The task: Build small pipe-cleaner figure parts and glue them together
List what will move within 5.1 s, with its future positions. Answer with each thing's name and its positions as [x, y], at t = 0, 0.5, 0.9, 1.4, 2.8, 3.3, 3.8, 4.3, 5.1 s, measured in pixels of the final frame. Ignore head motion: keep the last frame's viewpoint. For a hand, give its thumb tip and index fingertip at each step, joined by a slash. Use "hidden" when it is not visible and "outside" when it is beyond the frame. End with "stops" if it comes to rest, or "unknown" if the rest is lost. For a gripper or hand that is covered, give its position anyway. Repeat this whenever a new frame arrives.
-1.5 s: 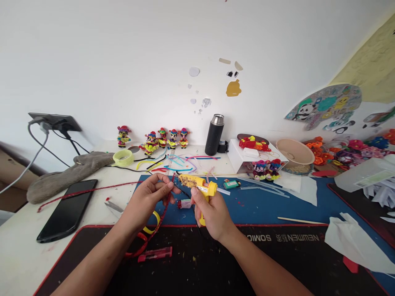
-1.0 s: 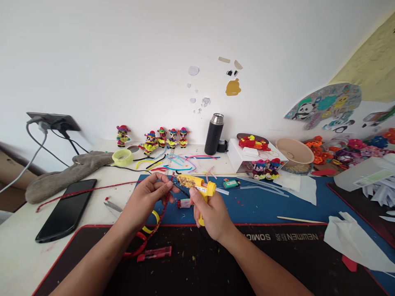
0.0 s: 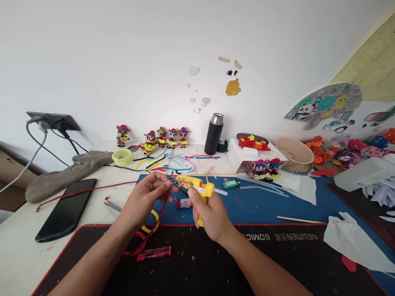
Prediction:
right hand: [189, 188]/[192, 211] [188, 189]/[190, 211] [187, 190]/[190, 212] [187, 189]/[190, 211] [193, 184]/[190, 198] [193, 185]/[190, 201] [192, 185]/[192, 206] stops

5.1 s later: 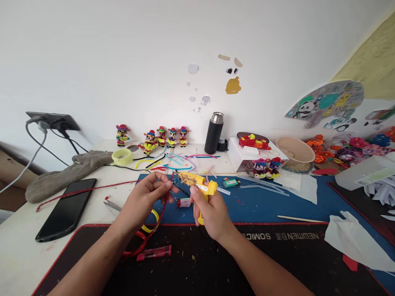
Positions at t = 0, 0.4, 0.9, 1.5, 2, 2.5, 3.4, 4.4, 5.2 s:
yellow hot glue gun: [199, 184] [196, 184] [178, 210] [170, 220] [164, 229] [165, 232] stops
red pipe cleaner: [161, 216] [161, 218] [147, 230] [147, 232] [149, 233] [182, 238] [185, 240] [200, 237] [199, 237]
pink, white and blue pipe-cleaner figure part: [184, 202] [184, 202] [184, 202] [184, 202] [184, 202] [184, 202] [184, 202] [184, 202] [175, 180]
left hand: [175, 180]/[167, 183] [176, 181]/[168, 183] [155, 167]/[149, 170] [160, 170]/[154, 174] [165, 175]/[158, 177] [178, 187]/[169, 185] [182, 190]/[178, 192] [180, 197]/[182, 190] [176, 182]/[177, 173]
right hand: [191, 185]/[192, 205] [189, 186]/[191, 207] [170, 214]/[178, 217] [166, 231]/[178, 220] [163, 245]/[175, 228] [172, 206]/[176, 204] [174, 202]/[178, 209] [192, 182]/[194, 195] [188, 186]/[191, 203]

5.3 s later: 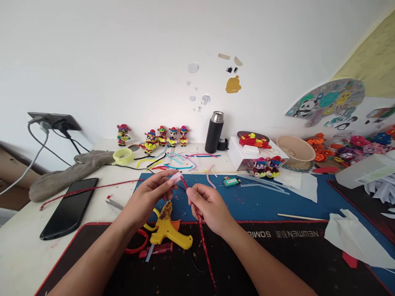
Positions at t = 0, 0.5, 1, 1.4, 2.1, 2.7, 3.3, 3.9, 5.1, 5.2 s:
red pipe cleaner: [202, 234] [208, 239] [205, 240] [205, 242] [205, 242] [205, 243] [204, 244] [204, 244] [211, 239] [214, 240]
pink, white and blue pipe-cleaner figure part: [175, 178] [177, 179] [178, 179] [180, 180] stops
left hand: [176, 180]/[177, 172] [175, 180]/[180, 172] [173, 177]/[181, 173] [175, 178]/[182, 174] [177, 180]/[182, 174] [179, 183]/[183, 175] [179, 183]/[183, 176] [180, 184]/[184, 177] [178, 183]/[182, 179] [177, 183]/[182, 181]
right hand: [187, 187]/[192, 203] [184, 190]/[190, 207] [180, 193]/[188, 209] [179, 194]/[187, 211] [178, 194]/[188, 210] [177, 196]/[188, 211] [177, 197]/[187, 212] [178, 198]/[187, 213] [177, 195]/[186, 207] [178, 194]/[186, 206]

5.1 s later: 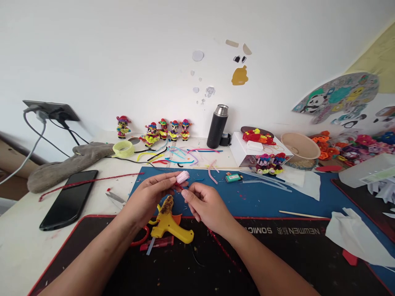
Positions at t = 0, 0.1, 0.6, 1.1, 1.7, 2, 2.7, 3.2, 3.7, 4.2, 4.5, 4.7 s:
red pipe cleaner: [213, 235] [216, 236] [220, 237] [217, 234] [221, 237] [218, 236] [213, 238] [214, 236] stops
pink, white and blue pipe-cleaner figure part: [182, 178] [182, 178] [183, 179] [183, 178] [184, 179] [184, 180] [188, 184] stops
left hand: [180, 178]/[184, 174] [180, 178]/[184, 175] [180, 178]/[183, 178] [181, 178]/[183, 178] [180, 177]/[183, 175] [180, 177]/[183, 175] [185, 184]/[186, 177] [187, 183]/[188, 179] stops
right hand: [179, 190]/[188, 202] [180, 189]/[188, 201] [182, 188]/[188, 199] [181, 189]/[186, 197] [182, 189]/[186, 191] stops

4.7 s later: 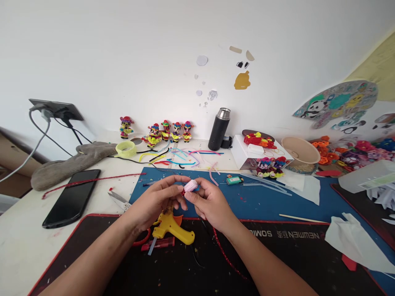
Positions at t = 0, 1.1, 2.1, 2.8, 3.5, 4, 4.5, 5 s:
pink, white and blue pipe-cleaner figure part: [190, 187] [189, 187] [193, 184] [196, 181] [195, 183] [191, 181] [187, 177] [188, 177]
left hand: [187, 186]/[191, 182] [187, 188]/[189, 184] [176, 171]/[180, 172] [187, 191]/[192, 184] [190, 193]/[190, 189] [186, 189]/[187, 187] [186, 184]/[181, 182] [189, 183]/[181, 182]
right hand: [185, 191]/[188, 191] [184, 192]/[187, 192] [191, 188]/[193, 189] [192, 184]/[195, 186] [189, 185]/[194, 187] [188, 186]/[191, 188] [188, 186]/[192, 195] [188, 185]/[191, 196]

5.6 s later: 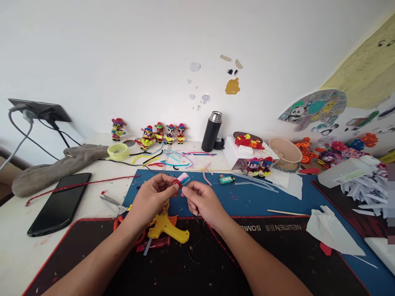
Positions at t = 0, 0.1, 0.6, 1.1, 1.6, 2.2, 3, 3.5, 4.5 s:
left hand: [184, 183]/[176, 182] [184, 184]/[176, 183] [183, 184]/[177, 182] [183, 185]/[178, 184] [184, 185]/[180, 190] [185, 187]/[181, 197] [186, 194]/[186, 182] [184, 192]/[184, 183] [184, 184]/[183, 177]
right hand: [182, 187]/[184, 197] [182, 187]/[183, 197] [181, 187]/[184, 198] [183, 186]/[186, 196] [182, 187]/[185, 189] [184, 185]/[188, 188] [184, 185]/[189, 188] [184, 185]/[186, 190] [184, 187]/[187, 195]

